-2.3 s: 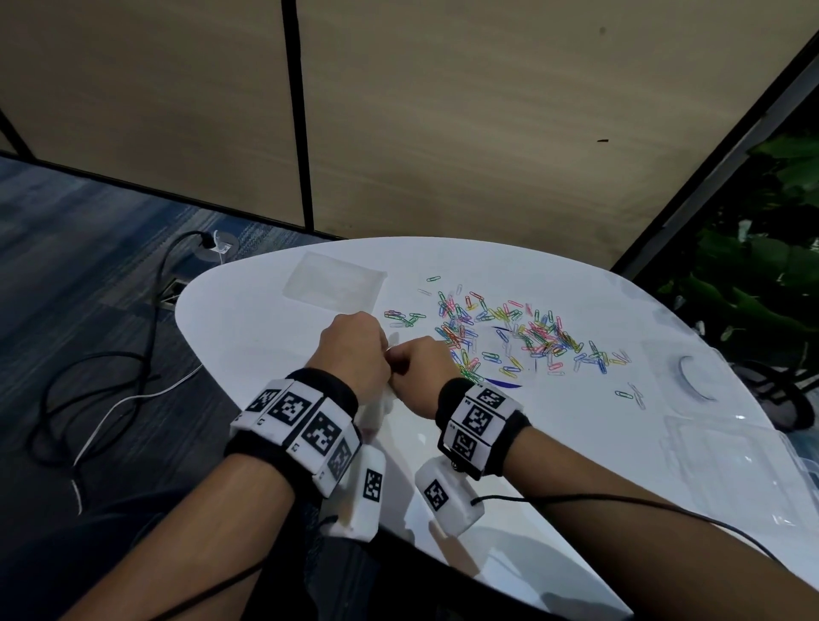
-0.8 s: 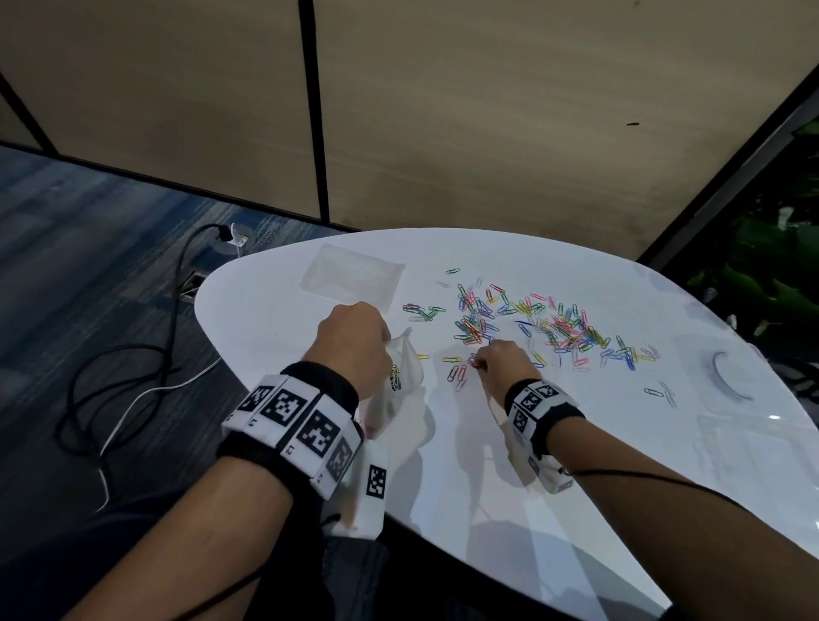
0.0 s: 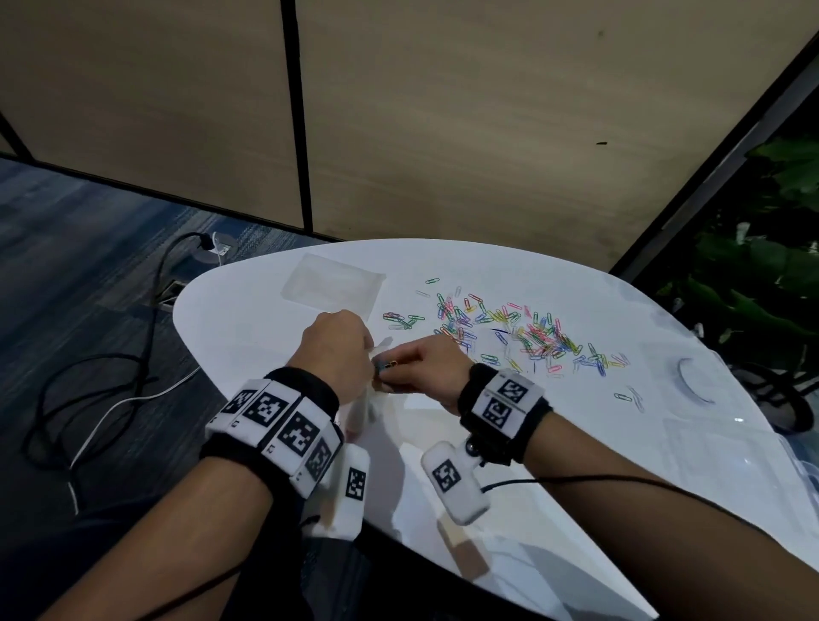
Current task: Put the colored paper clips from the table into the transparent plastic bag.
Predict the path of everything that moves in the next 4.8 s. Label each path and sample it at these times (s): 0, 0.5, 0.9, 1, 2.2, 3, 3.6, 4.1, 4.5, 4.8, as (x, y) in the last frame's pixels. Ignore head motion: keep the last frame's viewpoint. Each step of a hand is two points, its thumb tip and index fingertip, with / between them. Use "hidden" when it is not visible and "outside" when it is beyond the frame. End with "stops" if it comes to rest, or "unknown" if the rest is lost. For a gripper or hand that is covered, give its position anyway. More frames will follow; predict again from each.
transparent plastic bag: (367, 394) (353, 392) (326, 377) (328, 375) (365, 390) (350, 379) (362, 377) (371, 374) (372, 387) (370, 370)
bunch of mostly green paper clips: (403, 320) (403, 320) hidden hidden (371, 354) hidden hidden hidden hidden hidden
bunch of colored paper clips: hidden hidden hidden hidden hidden hidden (448, 356) (476, 355) (385, 354) hidden
left hand: (361, 354)/(375, 349) (338, 348)/(351, 341) (301, 344)/(321, 343) (302, 342)/(324, 342) (357, 351)/(368, 352) (326, 344)/(343, 348) (337, 350)/(360, 354) (347, 348)/(368, 353) (359, 352)/(372, 363) (346, 344)/(357, 344)
right hand: (384, 376)/(377, 367) (379, 364)/(355, 366) (391, 338)/(372, 320) (418, 352)/(382, 318) (379, 360)/(369, 355) (404, 333)/(384, 326) (464, 401)/(453, 376) (478, 356)/(479, 360) (395, 355)/(387, 356) (400, 324)/(386, 325)

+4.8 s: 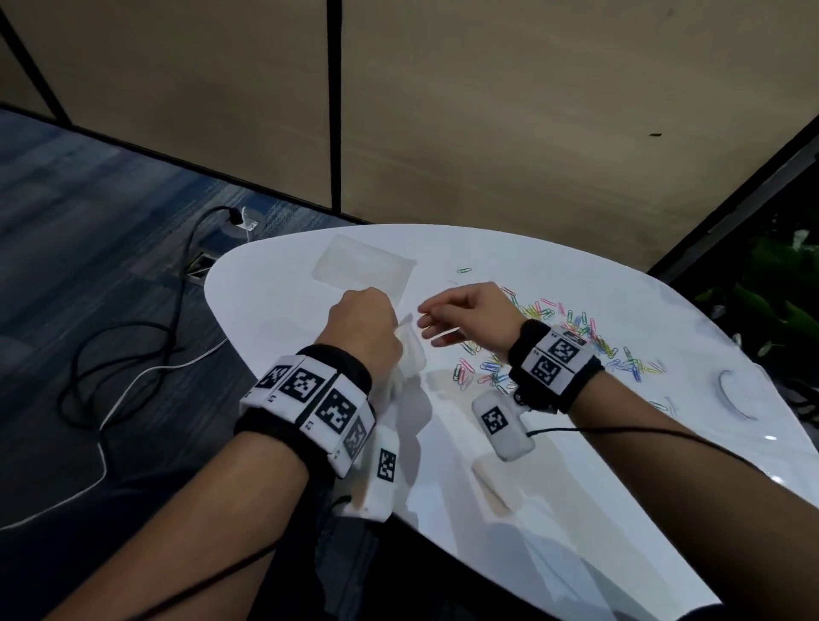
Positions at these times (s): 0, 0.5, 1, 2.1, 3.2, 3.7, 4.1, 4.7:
transparent plastic bag: (404, 359) (408, 362) (414, 360) (421, 390) (416, 361) (438, 362) (496, 373) (524, 389)
bunch of colored paper clips: (463, 374) (484, 364) (498, 357) (434, 355) hidden hidden hidden hidden
bunch of colored paper clips: hidden hidden hidden hidden (478, 309) (514, 336) (517, 340) (534, 344)
left hand: (383, 331)/(393, 331) (389, 332)/(397, 333) (392, 336)/(402, 339) (420, 340)/(433, 336) (392, 333)/(405, 340) (420, 331)/(429, 340) (490, 338)/(496, 346) (531, 331)/(527, 336)
right hand: (436, 313)/(421, 313) (460, 407)/(450, 365) (505, 382)/(496, 363) (447, 366)/(427, 348) (486, 335)/(478, 315) (516, 341)/(516, 337) (531, 334)/(521, 334) (546, 349)/(533, 350)

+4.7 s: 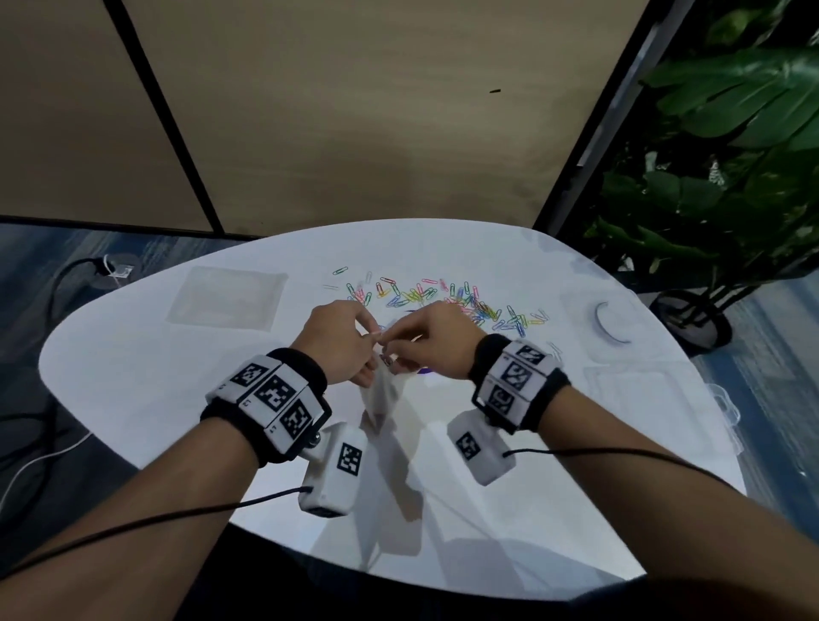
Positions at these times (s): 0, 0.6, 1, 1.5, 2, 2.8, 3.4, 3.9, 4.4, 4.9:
transparent plastic bag: (380, 391) (382, 373) (388, 373) (385, 371) (376, 389) (369, 369) (371, 370) (366, 386) (358, 386) (350, 376)
bunch of colored paper clips: hidden hidden (474, 318) (444, 316) (384, 342) hidden hidden hidden hidden hidden
bunch of colored paper clips: hidden hidden hidden hidden hidden (486, 316) (465, 325) (384, 356) hidden hidden
left hand: (375, 331)/(374, 336) (368, 333)/(369, 337) (375, 335)/(380, 336) (369, 335)/(375, 335) (376, 339)/(385, 335) (347, 342)/(363, 335) (353, 340)/(368, 331) (361, 347)/(373, 339) (349, 345)/(362, 340) (324, 351)/(343, 341)
right hand: (392, 345)/(381, 349) (494, 314)/(521, 303) (492, 324)/(487, 328) (447, 312)/(440, 308) (393, 356)/(382, 357) (489, 315)/(498, 304) (468, 324)/(463, 323) (382, 349)/(375, 345) (375, 349)/(357, 354) (488, 357)/(500, 345)

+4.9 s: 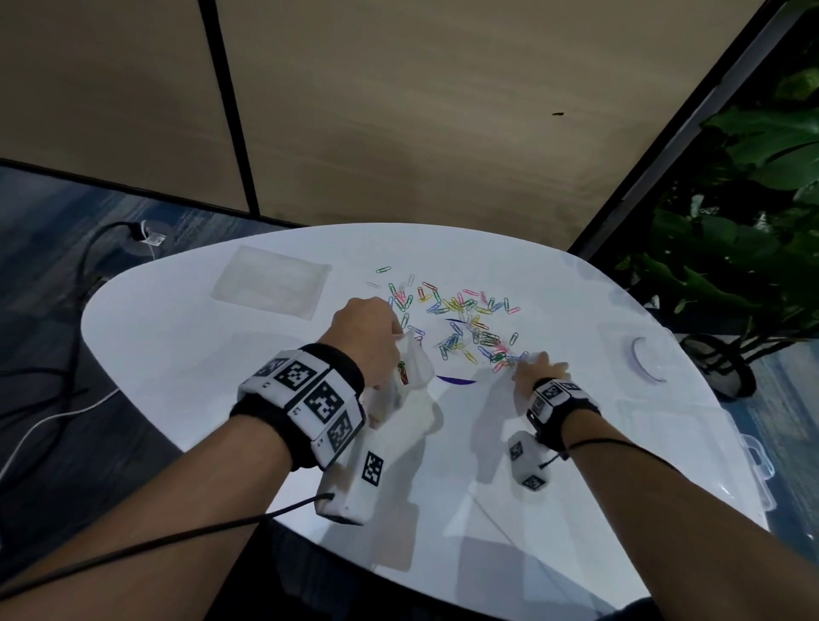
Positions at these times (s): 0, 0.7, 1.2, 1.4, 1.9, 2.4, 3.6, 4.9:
transparent plastic bag: (402, 378) (406, 377) (402, 376) (392, 388) (370, 365) (348, 356) (371, 385) (371, 366)
bunch of colored paper clips: hidden (487, 344) (421, 342) (407, 344) hidden hidden hidden hidden
bunch of colored paper clips: hidden hidden hidden hidden (460, 306) (451, 305) (382, 342) hidden
left hand: (381, 349)/(397, 341) (389, 348)/(403, 337) (390, 353)/(405, 343) (390, 347)/(403, 340) (350, 328)/(366, 323) (323, 317)/(341, 312) (363, 339)/(375, 345) (357, 338)/(366, 333)
right hand: (523, 376)/(534, 365) (489, 349)/(488, 345) (426, 342)/(421, 337) (410, 360)/(405, 352) (479, 304)/(476, 299) (454, 312)/(453, 299) (386, 348)/(375, 345) (468, 344)/(458, 348)

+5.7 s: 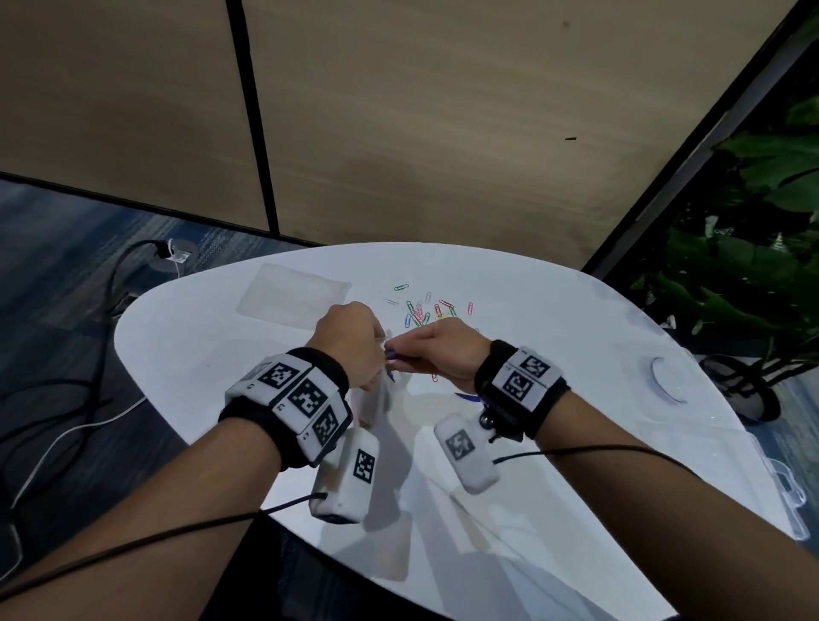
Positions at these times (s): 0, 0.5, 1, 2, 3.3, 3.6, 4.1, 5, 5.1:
transparent plastic bag: (380, 388) (364, 369) (315, 368) (330, 365) (333, 361) (337, 360) (352, 362) (390, 370) (382, 363)
bunch of colored paper clips: hidden hidden hidden hidden hidden (433, 348) (445, 332) hidden hidden
left hand: (375, 347)/(381, 348) (339, 337)/(355, 333) (283, 339)/(308, 334) (299, 347)/(320, 330) (305, 342)/(315, 333) (310, 337)/(320, 331) (328, 340)/(335, 333) (364, 344)/(374, 340) (353, 342)/(363, 337)
right hand: (396, 352)/(390, 350) (395, 332)/(378, 327) (426, 320)/(432, 294) (428, 337)/(426, 332) (405, 382)/(394, 349) (452, 381)/(434, 360) (446, 331)/(445, 333) (442, 316)/(421, 318) (484, 320)/(474, 317)

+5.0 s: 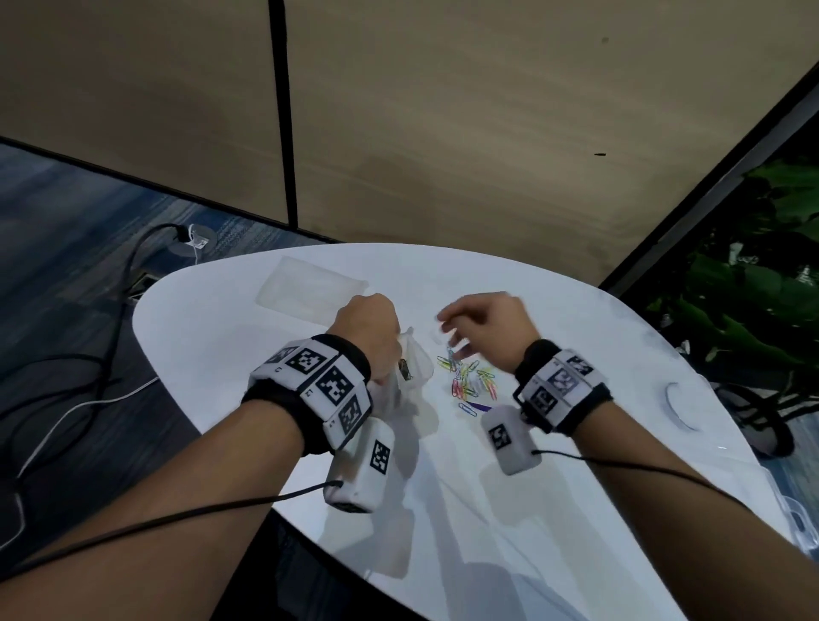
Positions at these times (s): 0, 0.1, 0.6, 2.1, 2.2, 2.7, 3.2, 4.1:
transparent plastic bag: (407, 373) (399, 365) (375, 362) (399, 379) (405, 366) (394, 372) (394, 376) (388, 386)
bunch of colored paper clips: (472, 383) (472, 383) (472, 383) (472, 383) (472, 383) (472, 383) (444, 401) (368, 377)
left hand: (384, 345)/(393, 341) (373, 342)/(383, 337) (349, 338)/(359, 332) (386, 346)/(396, 343) (382, 340)/(391, 335) (370, 341)/(379, 335) (372, 346)/(381, 345) (377, 344)/(382, 334)
right hand: (463, 323)/(441, 323) (502, 330)/(492, 326) (451, 344)/(452, 324) (419, 352)/(396, 350) (449, 328)/(421, 331) (485, 371)/(487, 343) (463, 396)/(459, 401) (399, 359)/(389, 353)

